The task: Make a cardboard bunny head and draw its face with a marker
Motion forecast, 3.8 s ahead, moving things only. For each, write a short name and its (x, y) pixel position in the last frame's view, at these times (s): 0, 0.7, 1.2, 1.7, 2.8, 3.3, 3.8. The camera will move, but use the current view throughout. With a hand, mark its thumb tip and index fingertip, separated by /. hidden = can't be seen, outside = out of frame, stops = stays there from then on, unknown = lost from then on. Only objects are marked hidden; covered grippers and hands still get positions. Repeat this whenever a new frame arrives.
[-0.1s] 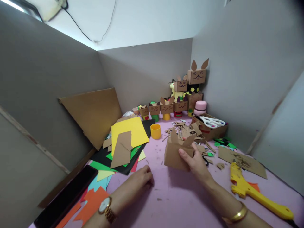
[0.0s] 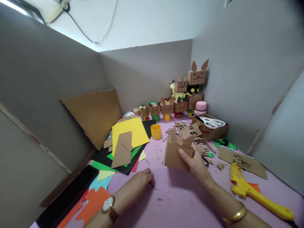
cardboard bunny head with blank face: (179, 154) (179, 154) (168, 169) (165, 171) (163, 174) (162, 171) (163, 167)
left hand: (150, 185)/(156, 189) (160, 153)/(163, 157) (162, 165)/(160, 154) (163, 165)/(163, 156) (161, 163)/(157, 159) (163, 166)/(153, 151) (165, 174)/(153, 151)
right hand: (179, 148)/(182, 141) (181, 150)/(184, 137) (167, 163)/(170, 150) (165, 168)/(168, 152) (174, 160)/(169, 151) (171, 169)/(171, 149) (172, 176)/(172, 150)

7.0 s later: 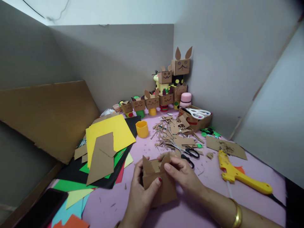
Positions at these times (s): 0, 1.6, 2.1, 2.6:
cardboard bunny head with blank face: (159, 182) (155, 171) (150, 165) (150, 170)
right hand: (164, 165)/(161, 171) (161, 167)/(159, 157) (163, 172)/(158, 147) (163, 172)/(159, 147)

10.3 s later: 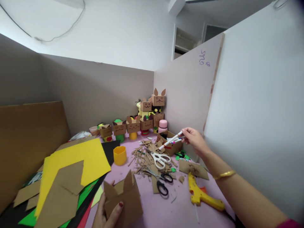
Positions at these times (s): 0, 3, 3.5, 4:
cardboard bunny head with blank face: (123, 201) (127, 207) stops
white marker with orange tip: (171, 140) (158, 209) (171, 180) (180, 162)
small white marker cap: (161, 147) outside outside hidden
left hand: (118, 193)/(110, 183) (133, 227)/outside outside outside
right hand: (181, 129)/(179, 132) (152, 213)/outside unknown

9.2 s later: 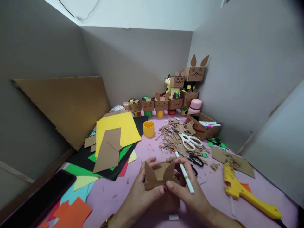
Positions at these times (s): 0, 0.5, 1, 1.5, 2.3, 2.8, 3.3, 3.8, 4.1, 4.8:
cardboard bunny head with blank face: (161, 186) (161, 190) (161, 187) (165, 191) (161, 199) outside hidden hidden hidden hidden
white marker with orange tip: (184, 172) (183, 174) (186, 177) (188, 179) (187, 172) outside hidden hidden hidden hidden
left hand: (165, 186)/(159, 164) (165, 188)/(163, 176) (167, 202)/(164, 184) (172, 221)/(166, 187) (165, 188)/(162, 179) outside unknown
right hand: (169, 184)/(175, 166) (172, 188)/(174, 169) (177, 198)/(179, 171) (175, 218)/(181, 173) (185, 192)/(179, 162) outside unknown

